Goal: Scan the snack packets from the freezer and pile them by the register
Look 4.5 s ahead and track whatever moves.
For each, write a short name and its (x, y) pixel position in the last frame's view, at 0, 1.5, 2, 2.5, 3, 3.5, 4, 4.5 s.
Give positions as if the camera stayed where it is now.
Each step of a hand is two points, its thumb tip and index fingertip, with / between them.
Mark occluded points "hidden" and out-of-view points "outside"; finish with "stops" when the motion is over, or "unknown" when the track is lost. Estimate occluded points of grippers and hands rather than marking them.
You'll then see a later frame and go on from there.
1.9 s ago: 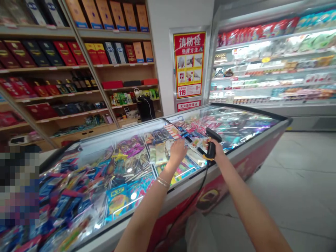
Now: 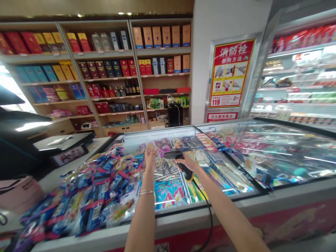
black and yellow barcode scanner: (182, 164) (184, 162) (152, 173) (150, 174) (149, 175) (163, 168) (230, 163) (246, 164)
left hand: (153, 146)/(150, 143) (148, 145)/(145, 141) (110, 151)/(101, 140) (112, 171)/(109, 163) (111, 170)/(109, 162) (115, 167)/(110, 160) (173, 155)/(171, 148) (217, 146)/(216, 144)
right hand: (175, 161)/(177, 163) (178, 158)/(178, 161) (148, 167)/(148, 171) (147, 169)/(144, 174) (147, 168)/(145, 173) (161, 163)/(159, 165) (227, 157)/(224, 158) (242, 157)/(240, 159)

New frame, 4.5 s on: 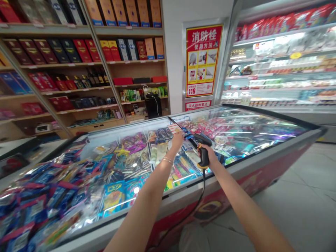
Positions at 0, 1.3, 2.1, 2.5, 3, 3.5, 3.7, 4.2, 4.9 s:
black and yellow barcode scanner: (204, 150) (156, 157) (116, 170) (112, 172) (115, 170) (114, 170) (113, 171) (116, 167) (96, 184)
blue and yellow snack packet: (184, 134) (109, 150) (90, 156) (89, 155) (90, 156) (92, 156) (92, 156) (89, 155) hidden
left hand: (183, 136)/(183, 133) (119, 158)/(118, 145) (90, 166)/(93, 151) (90, 165)/(94, 150) (90, 167)/(93, 154) (89, 166)/(90, 153) (89, 167)/(90, 153) (86, 166)/(86, 152) (31, 190)/(16, 184)
right hand: (201, 144)/(200, 146) (151, 153)/(152, 154) (107, 166)/(111, 168) (103, 168)/(108, 171) (105, 167)/(110, 168) (102, 170)/(110, 170) (102, 170)/(109, 170) (105, 167)/(112, 167) (87, 181)/(92, 183)

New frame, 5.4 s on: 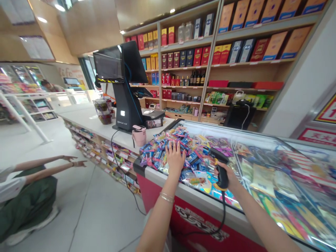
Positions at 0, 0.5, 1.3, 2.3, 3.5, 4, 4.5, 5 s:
black and yellow barcode scanner: (221, 168) (222, 169) outside outside (270, 174) (267, 175) stops
clear pink-edged snack packet: hidden hidden hidden outside hidden (224, 146) (226, 146) (221, 146)
left hand: (184, 151)/(179, 142) (184, 151)/(180, 142) (241, 156)/(234, 145) outside/(332, 176) unknown
right hand: (216, 162)/(215, 166) (217, 161)/(215, 164) (329, 198)/(325, 198) outside (270, 166)/(264, 166) (264, 168)/(258, 169) (267, 168)/(260, 170) (264, 168)/(258, 168)

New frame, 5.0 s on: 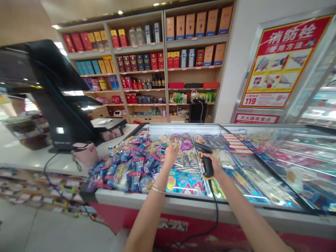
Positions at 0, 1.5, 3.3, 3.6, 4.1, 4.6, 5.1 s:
black and yellow barcode scanner: (206, 160) (180, 157) (309, 173) (289, 164) (212, 154) (210, 159) (211, 160)
blue snack packet: hidden hidden (254, 143) (222, 140) (181, 143) (184, 145) (185, 145)
left hand: (176, 148)/(174, 141) (129, 144)/(126, 141) (254, 149)/(254, 139) (227, 146)/(224, 138) (184, 145)/(182, 139) (186, 146)/(185, 141) (186, 147)/(184, 141)
right hand: (203, 154)/(200, 155) (177, 152)/(177, 154) (301, 164)/(299, 166) (281, 157)/(280, 159) (210, 149)/(209, 150) (207, 154)/(206, 156) (207, 154)/(206, 156)

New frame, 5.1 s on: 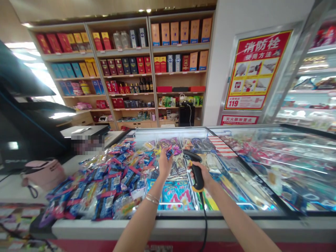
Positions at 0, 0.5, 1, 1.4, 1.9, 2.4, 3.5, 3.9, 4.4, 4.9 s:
black and yellow barcode scanner: (196, 169) (192, 168) (157, 171) (154, 175) (155, 174) (159, 176) (297, 181) (304, 187) (297, 185) (229, 172)
blue snack packet: (169, 153) (153, 146) hidden hidden hidden hidden hidden hidden hidden hidden
blue and pink snack packet: hidden hidden hidden hidden hidden hidden hidden (245, 156) (244, 154) (182, 151)
left hand: (171, 155)/(169, 150) (155, 150)/(152, 141) (103, 156)/(93, 154) (102, 163)/(91, 158) (101, 164)/(93, 160) (96, 167)/(89, 162) (225, 152)/(223, 142) (252, 159)/(240, 148) (249, 161)/(244, 148) (182, 155)/(181, 145)
right hand: (192, 162)/(191, 165) (188, 163)/(187, 164) (153, 166)/(154, 168) (151, 170)/(151, 171) (151, 170)/(151, 171) (152, 168)/(156, 170) (285, 169)/(289, 173) (301, 177)/(295, 179) (288, 175)/(289, 178) (224, 164)/(224, 167)

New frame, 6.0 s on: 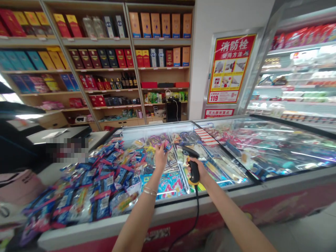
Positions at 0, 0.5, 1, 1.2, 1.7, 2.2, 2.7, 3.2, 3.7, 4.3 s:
black and yellow barcode scanner: (193, 164) (164, 163) (153, 170) (153, 169) (153, 169) (183, 158) (272, 164) (278, 165) (285, 167) (283, 167)
blue and pink snack packet: (165, 146) (103, 143) hidden hidden hidden hidden hidden hidden hidden hidden
left hand: (167, 152)/(166, 143) (109, 146)/(94, 136) (100, 159)/(89, 156) (99, 159)/(91, 156) (101, 159)/(94, 155) (120, 145)/(109, 139) (213, 147)/(208, 137) (244, 164)/(244, 158) (246, 165)/(242, 159) (241, 160)/(242, 157)
right hand: (189, 159)/(190, 161) (160, 159)/(158, 160) (149, 164)/(149, 168) (149, 164)/(149, 168) (149, 164)/(148, 166) (180, 152)/(180, 154) (267, 156)/(266, 157) (275, 157)/(272, 158) (283, 159)/(278, 160) (282, 160)/(277, 160)

